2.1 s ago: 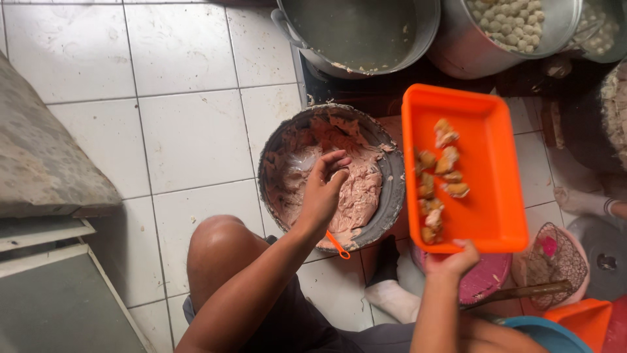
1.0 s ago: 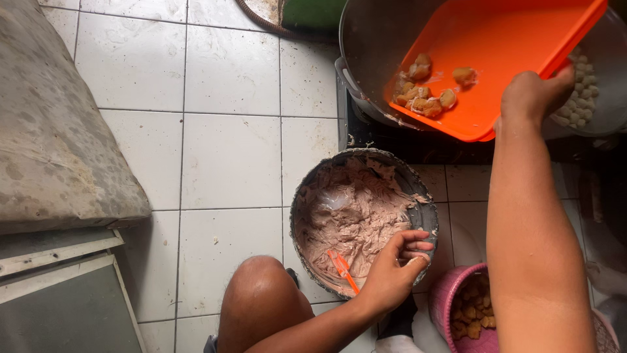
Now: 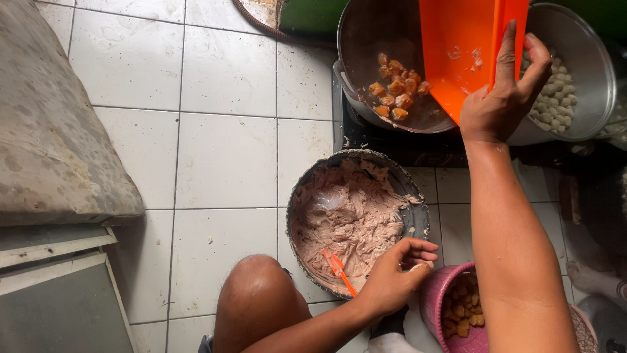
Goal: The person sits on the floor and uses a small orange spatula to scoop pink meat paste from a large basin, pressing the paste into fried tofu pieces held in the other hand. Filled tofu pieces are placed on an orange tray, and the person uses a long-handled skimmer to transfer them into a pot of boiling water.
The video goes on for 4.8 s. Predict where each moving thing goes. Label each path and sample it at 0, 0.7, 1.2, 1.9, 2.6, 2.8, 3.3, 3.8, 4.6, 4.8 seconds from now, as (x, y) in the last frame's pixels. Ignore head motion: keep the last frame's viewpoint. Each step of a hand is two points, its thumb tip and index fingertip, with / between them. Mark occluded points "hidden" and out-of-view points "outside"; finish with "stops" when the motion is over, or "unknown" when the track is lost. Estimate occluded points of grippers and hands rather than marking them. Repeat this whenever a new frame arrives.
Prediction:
orange plastic tray: (470, 51) (611, 146) (617, 328) (595, 255) (618, 244) (589, 261) stops
pink basket of fried tofu: (465, 312) (465, 312) (465, 312) (465, 312) (465, 312) (465, 312) (465, 312) (491, 317) (501, 263) (495, 275)
left hand: (429, 264)/(432, 251) (409, 252)/(413, 237) (395, 259)/(400, 247) (382, 253)/(383, 241) (390, 256)/(389, 246) (391, 255)/(392, 244) (395, 260)/(396, 247) (390, 257)/(393, 244) (388, 257)/(390, 245) (398, 261)/(401, 250)
right hand: (502, 87)/(511, 27) (613, 187)/outside (517, 272)/(537, 283) (469, 255)/(500, 270) (491, 244)/(538, 244) (476, 257)/(512, 255) (435, 279)/(471, 287) (439, 309)/(460, 293) (448, 285)/(455, 262) (433, 296)/(445, 275)

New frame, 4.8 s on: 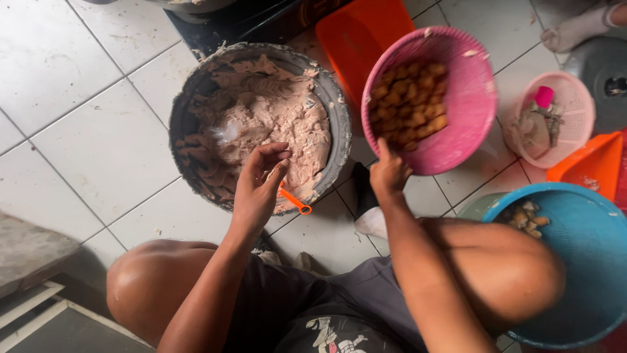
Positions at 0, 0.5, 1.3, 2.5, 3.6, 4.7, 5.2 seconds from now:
orange plastic tray: (359, 44) (359, 44) (359, 44) (460, 111) (473, 136) stops
pink basket of fried tofu: (430, 101) (400, 168) (392, 164) (392, 164) (399, 132) (410, 125) (410, 125)
fried tofu piece: hidden hidden hidden hidden hidden (245, 147) (178, 189)
left hand: (285, 162)/(286, 147) (277, 162)/(276, 145) (281, 158)/(277, 141) (279, 147)/(270, 124) (229, 161)/(215, 139) (265, 147)/(262, 137) (172, 187)/(174, 173)
right hand: (380, 159)/(382, 132) (356, 204)/(357, 177) (435, 93)/(437, 92) (467, 146)/(449, 146) (434, 156)/(467, 148) (267, 167)/(275, 166) (293, 204)/(302, 201)

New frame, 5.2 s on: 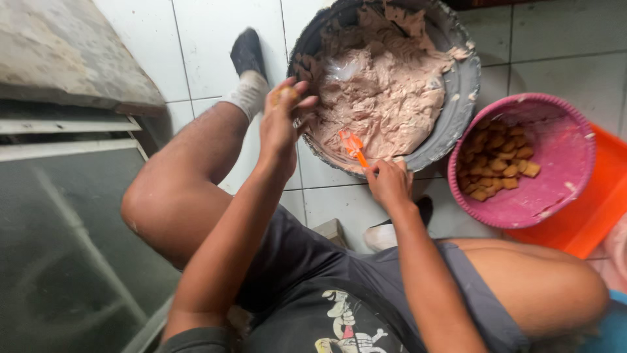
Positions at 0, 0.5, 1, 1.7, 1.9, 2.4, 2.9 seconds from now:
small orange spatula: (358, 153) (342, 122) (311, 103) (384, 91) (439, 103) (444, 109) (448, 117)
fried tofu piece: (288, 95) (271, 127) (289, 116) (365, 128) (410, 140) (414, 151) (430, 121)
left hand: (286, 89)/(291, 78) (270, 111)/(266, 111) (292, 104)/(292, 104) (371, 130)/(369, 118) (407, 141)/(406, 128) (411, 154)/(418, 151) (430, 140)/(426, 114)
right hand: (363, 170)/(372, 172) (350, 140)/(353, 132) (304, 111)/(303, 113) (383, 130)/(391, 113) (408, 149)/(420, 119) (428, 152)/(424, 137) (452, 154)/(438, 140)

